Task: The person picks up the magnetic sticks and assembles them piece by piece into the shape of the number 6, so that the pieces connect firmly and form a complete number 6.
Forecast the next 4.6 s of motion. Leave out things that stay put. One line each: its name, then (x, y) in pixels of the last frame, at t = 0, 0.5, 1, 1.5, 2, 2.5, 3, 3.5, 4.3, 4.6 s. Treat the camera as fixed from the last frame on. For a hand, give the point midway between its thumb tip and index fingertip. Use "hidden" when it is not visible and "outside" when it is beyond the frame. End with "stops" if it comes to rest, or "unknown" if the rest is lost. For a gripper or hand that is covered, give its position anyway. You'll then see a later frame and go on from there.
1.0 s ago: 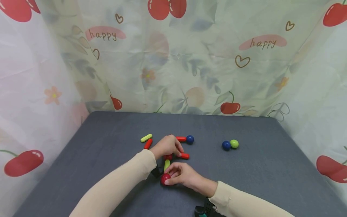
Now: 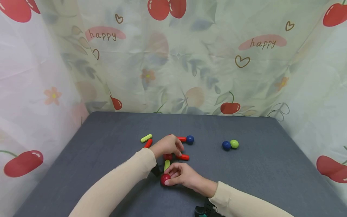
left hand: (182, 151) (173, 138) (170, 149) stops
right hand: (166, 175) (166, 175) (166, 174) (166, 174) (169, 165) (180, 147) (181, 154) (180, 156) (178, 156) (177, 156)

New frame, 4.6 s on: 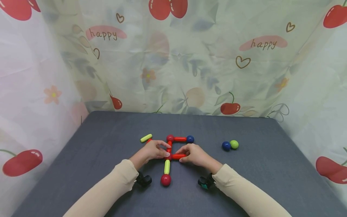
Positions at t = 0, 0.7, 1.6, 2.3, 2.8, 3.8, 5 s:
lime green magnetic stick: (146, 138) (146, 138) (146, 138) (146, 138) (147, 137) (148, 133) (180, 178)
left hand: (170, 149) (171, 150) (171, 150) (159, 135) (146, 136) (148, 134) (178, 174)

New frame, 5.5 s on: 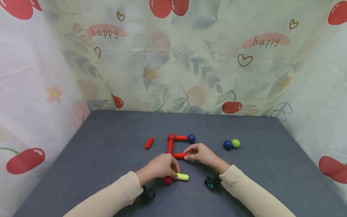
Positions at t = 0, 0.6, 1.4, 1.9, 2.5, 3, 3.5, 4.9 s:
left hand: (179, 174) (179, 174) (170, 146) (171, 149) stops

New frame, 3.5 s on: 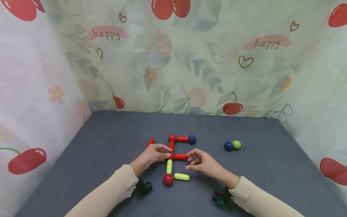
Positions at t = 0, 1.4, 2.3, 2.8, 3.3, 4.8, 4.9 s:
right hand: (186, 160) (180, 177) (191, 172) (206, 150) (227, 130) (231, 142) (231, 141)

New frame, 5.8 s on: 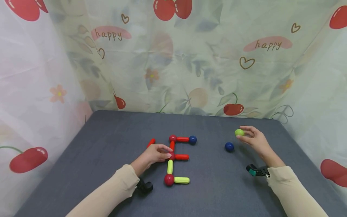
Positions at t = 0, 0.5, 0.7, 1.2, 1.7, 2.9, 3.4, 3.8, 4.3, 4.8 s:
lime green ball: (240, 133) (225, 135) (219, 138) (206, 147) (197, 157) (194, 157) stops
left hand: (172, 152) (172, 152) (172, 152) (172, 152) (172, 152) (172, 152) (172, 152) (172, 152) (173, 152) (169, 145)
right hand: (235, 130) (221, 132) (215, 135) (202, 144) (194, 155) (190, 155) stops

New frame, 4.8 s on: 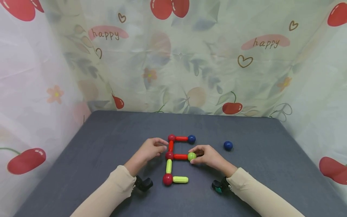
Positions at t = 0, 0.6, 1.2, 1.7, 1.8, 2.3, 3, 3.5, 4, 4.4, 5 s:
red magnetic stick: (150, 142) (150, 142) (151, 143) (162, 143) (169, 144) (185, 166) (188, 173) stops
left hand: (167, 145) (151, 136) (152, 142) (164, 141) (169, 143) (186, 164) (188, 169) (188, 169) (188, 169) (186, 159) (171, 150)

